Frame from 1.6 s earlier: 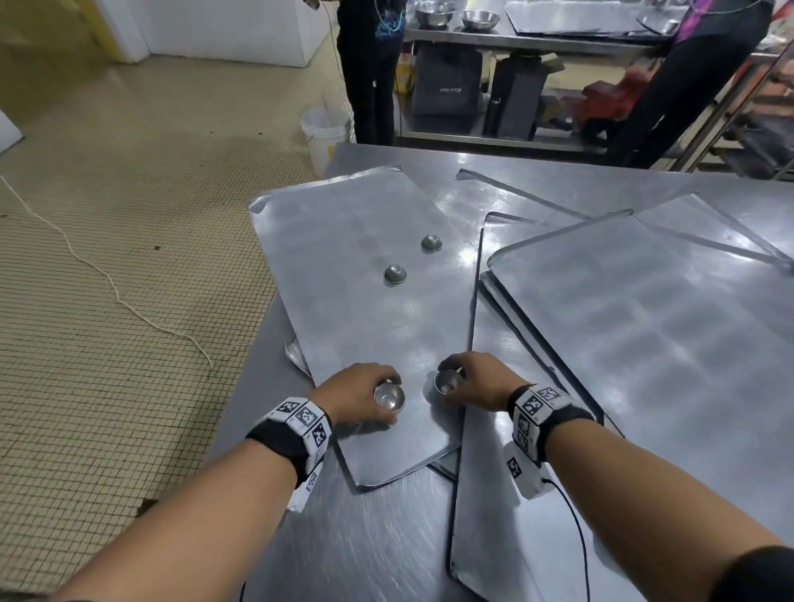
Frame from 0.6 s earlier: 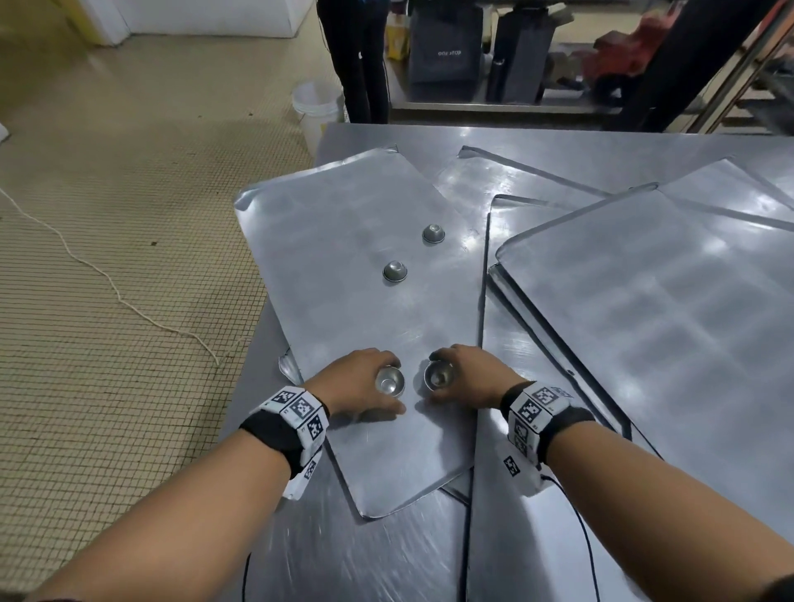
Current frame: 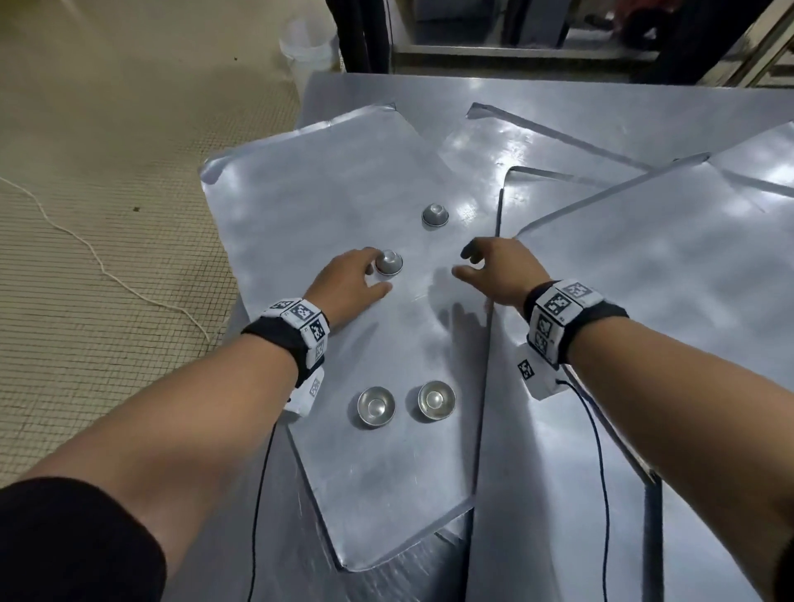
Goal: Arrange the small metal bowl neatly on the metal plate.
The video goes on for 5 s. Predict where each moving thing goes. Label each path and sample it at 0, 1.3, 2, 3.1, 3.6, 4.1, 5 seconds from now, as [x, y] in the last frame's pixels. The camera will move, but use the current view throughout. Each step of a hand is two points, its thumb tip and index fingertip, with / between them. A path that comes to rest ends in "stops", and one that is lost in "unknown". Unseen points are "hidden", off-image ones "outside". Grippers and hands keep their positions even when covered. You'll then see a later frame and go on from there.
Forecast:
small metal bowl: [388, 262] [377, 276] [371, 295] [371, 322] [363, 334] [369, 376] [373, 404]
small metal bowl: [435, 216] [429, 242] [442, 274] [448, 310] [444, 329] [441, 375] [437, 403]
left hand: [390, 284]/[385, 260] [389, 283]/[382, 268] [385, 297]/[376, 290] [389, 336]/[369, 294] [386, 347]/[369, 330] [392, 394]/[377, 362] [388, 429]/[381, 383]
right hand: [454, 267]/[465, 258] [432, 246]/[437, 237] [437, 279]/[444, 270] [437, 323]/[449, 295] [430, 339]/[444, 320] [424, 389]/[441, 356] [424, 419]/[436, 384]

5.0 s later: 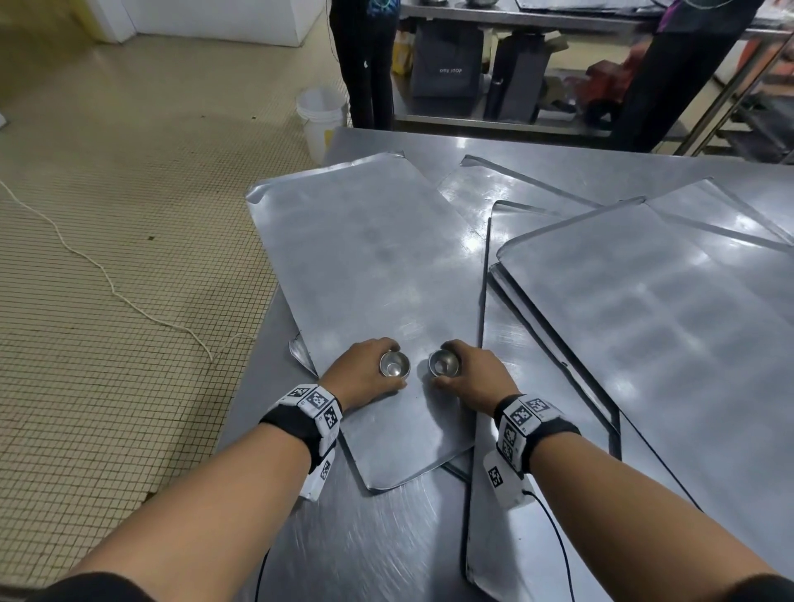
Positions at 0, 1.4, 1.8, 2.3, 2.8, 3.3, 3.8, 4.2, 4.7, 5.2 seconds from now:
small metal bowl: [393, 364] [653, 435] outside outside outside outside outside outside outside outside
small metal bowl: [444, 362] [727, 454] outside outside outside outside outside outside outside outside
left hand: [406, 382]/[399, 350] [672, 467]/[662, 419] outside outside outside outside outside outside outside outside
right hand: [434, 377]/[442, 353] [707, 464]/[710, 430] outside outside outside outside outside outside outside outside

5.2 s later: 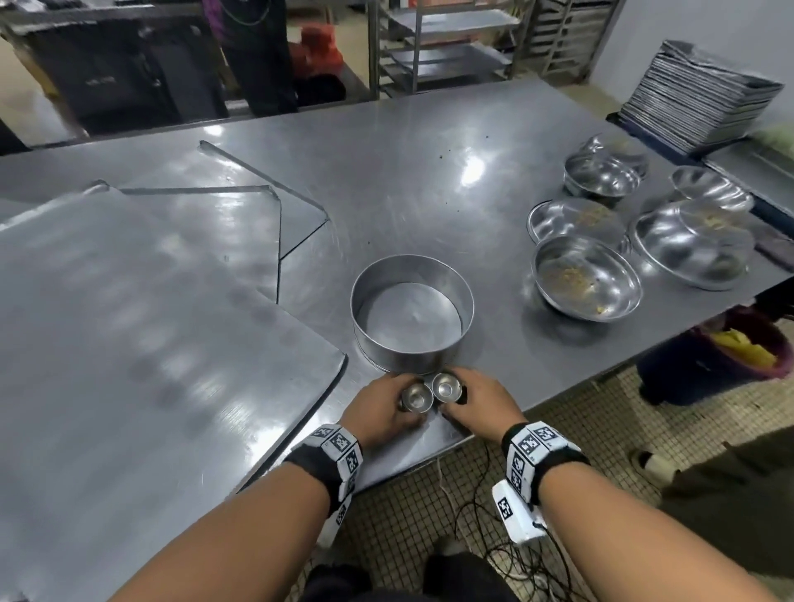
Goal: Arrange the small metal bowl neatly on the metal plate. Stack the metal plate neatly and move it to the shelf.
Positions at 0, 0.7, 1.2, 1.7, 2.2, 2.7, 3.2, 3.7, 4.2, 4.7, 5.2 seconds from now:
small metal bowl: [417, 397] [442, 396] [452, 391] stops
small metal bowl: [447, 387] [467, 383] [479, 378] stops
left hand: [433, 415]/[427, 388] [476, 408]/[449, 386] [481, 406]/[459, 381] [485, 399]/[458, 381] [476, 404]/[449, 376] [357, 397]/[340, 390] [140, 483]/[110, 467] [84, 500]/[42, 479] [23, 516]/[0, 509] [37, 553]/[9, 571] outside
right hand: [447, 406]/[441, 371] [471, 402]/[461, 374] [483, 396]/[471, 363] [483, 396]/[472, 366] [476, 386]/[475, 352] [376, 367]/[377, 360] [225, 421]/[232, 394] [229, 424]/[233, 383] [208, 407]/[211, 377] [176, 461]/[181, 438] [197, 561]/[221, 535]

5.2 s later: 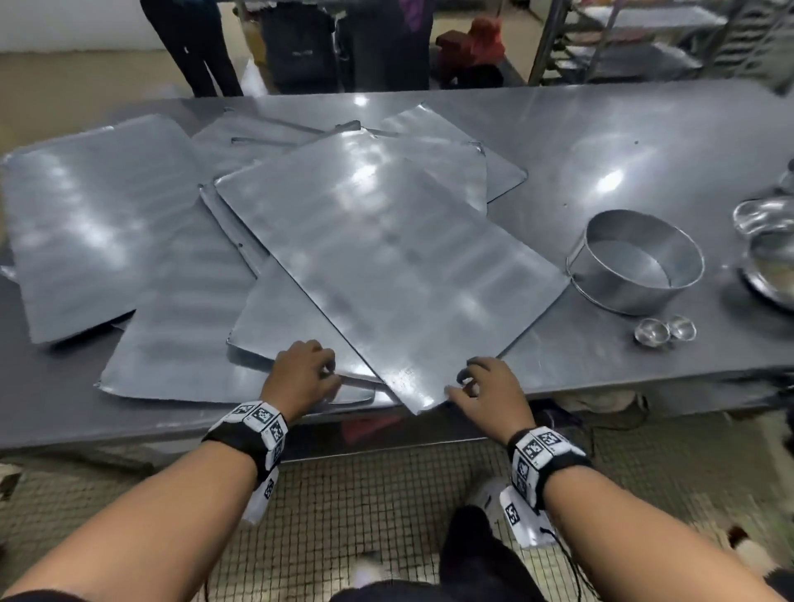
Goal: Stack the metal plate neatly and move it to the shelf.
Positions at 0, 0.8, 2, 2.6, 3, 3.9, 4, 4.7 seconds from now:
rectangular metal tray: [387, 254] [387, 254] [387, 254] [403, 318] [394, 319] [356, 319] [355, 319] [380, 323]
rectangular metal tray: [279, 317] [279, 317] [310, 404] [312, 439] [311, 445] [457, 238] [455, 235] [463, 226]
left hand: [342, 378]/[330, 374] [363, 397]/[350, 399] [286, 440]/[265, 434] [290, 480]/[264, 476] [287, 463]/[258, 467] [284, 418]/[258, 408] [291, 415]/[257, 401] [317, 402]/[260, 365]
right hand: [449, 387]/[459, 379] [497, 408]/[507, 409] [532, 434]/[539, 426] [567, 442]/[560, 458] [537, 458]/[543, 472] [504, 350]/[519, 318] [504, 355]/[520, 323] [527, 380]/[560, 359]

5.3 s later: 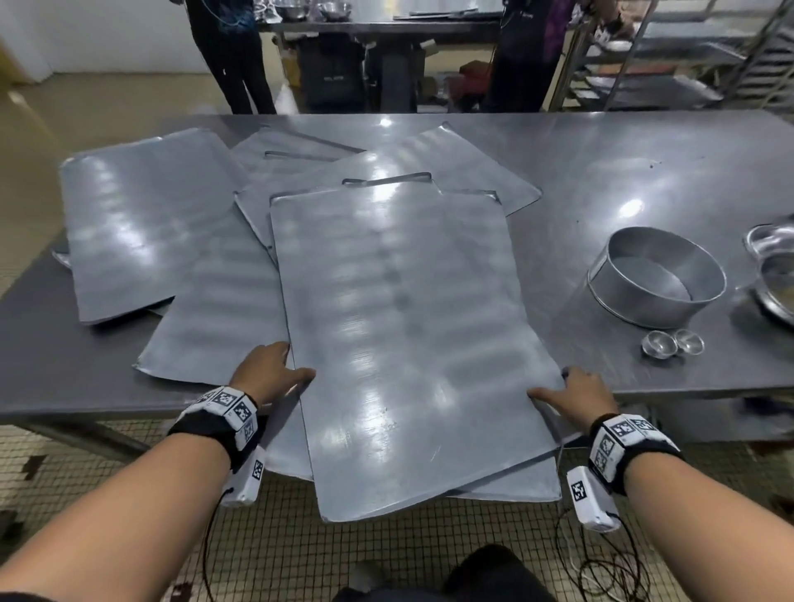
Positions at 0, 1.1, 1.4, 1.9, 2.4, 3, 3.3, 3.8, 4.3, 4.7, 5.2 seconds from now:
rectangular metal tray: [403, 335] [396, 315] [393, 311] [420, 307] [416, 308] [421, 308] [418, 308] [422, 304] [455, 329] [476, 356] [484, 365]
rectangular metal tray: [486, 236] [478, 208] [481, 205] [433, 150] [427, 156] [312, 467] [414, 481] [418, 478] [474, 503] [495, 543] [514, 572]
left hand: [322, 370]/[292, 359] [312, 295]/[296, 296] [312, 280]/[299, 278] [346, 251]/[326, 253] [340, 252]/[325, 255] [329, 290]/[312, 292] [321, 328]/[301, 336] [299, 390]/[279, 380] [335, 456]/[322, 419] [352, 508]/[356, 464] [376, 469]/[359, 473]
right hand: [526, 390]/[562, 379] [468, 269]/[484, 256] [480, 273]/[491, 256] [510, 278]/[528, 264] [508, 281]/[515, 268] [515, 312]/[524, 299] [524, 359]/[528, 349] [531, 403]/[541, 389] [581, 438]/[580, 407] [606, 473]/[605, 429] [617, 454]/[617, 451]

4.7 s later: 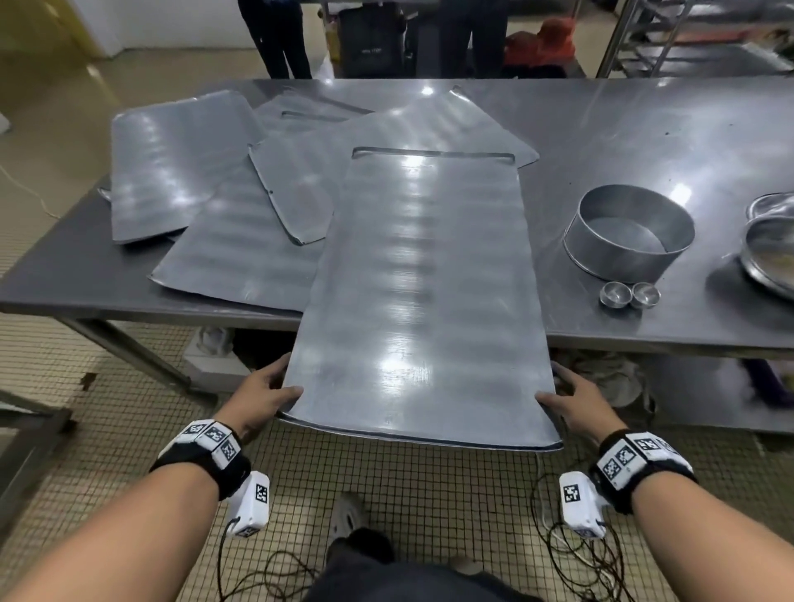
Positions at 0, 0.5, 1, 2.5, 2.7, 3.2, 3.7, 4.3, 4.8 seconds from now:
rectangular metal tray: [428, 285] [434, 293] [434, 288] outside outside outside outside outside outside
rectangular metal tray: [419, 441] [429, 462] [426, 465] [124, 307] [33, 311] outside outside outside outside
left hand: [300, 395]/[305, 358] [321, 364]/[311, 370] [328, 340]/[315, 350] outside outside outside outside outside outside
right hand: [536, 400]/[547, 366] [546, 382]/[551, 382] [543, 360]/[547, 366] [199, 103]/[217, 106] [68, 89]/[98, 91] outside outside outside outside

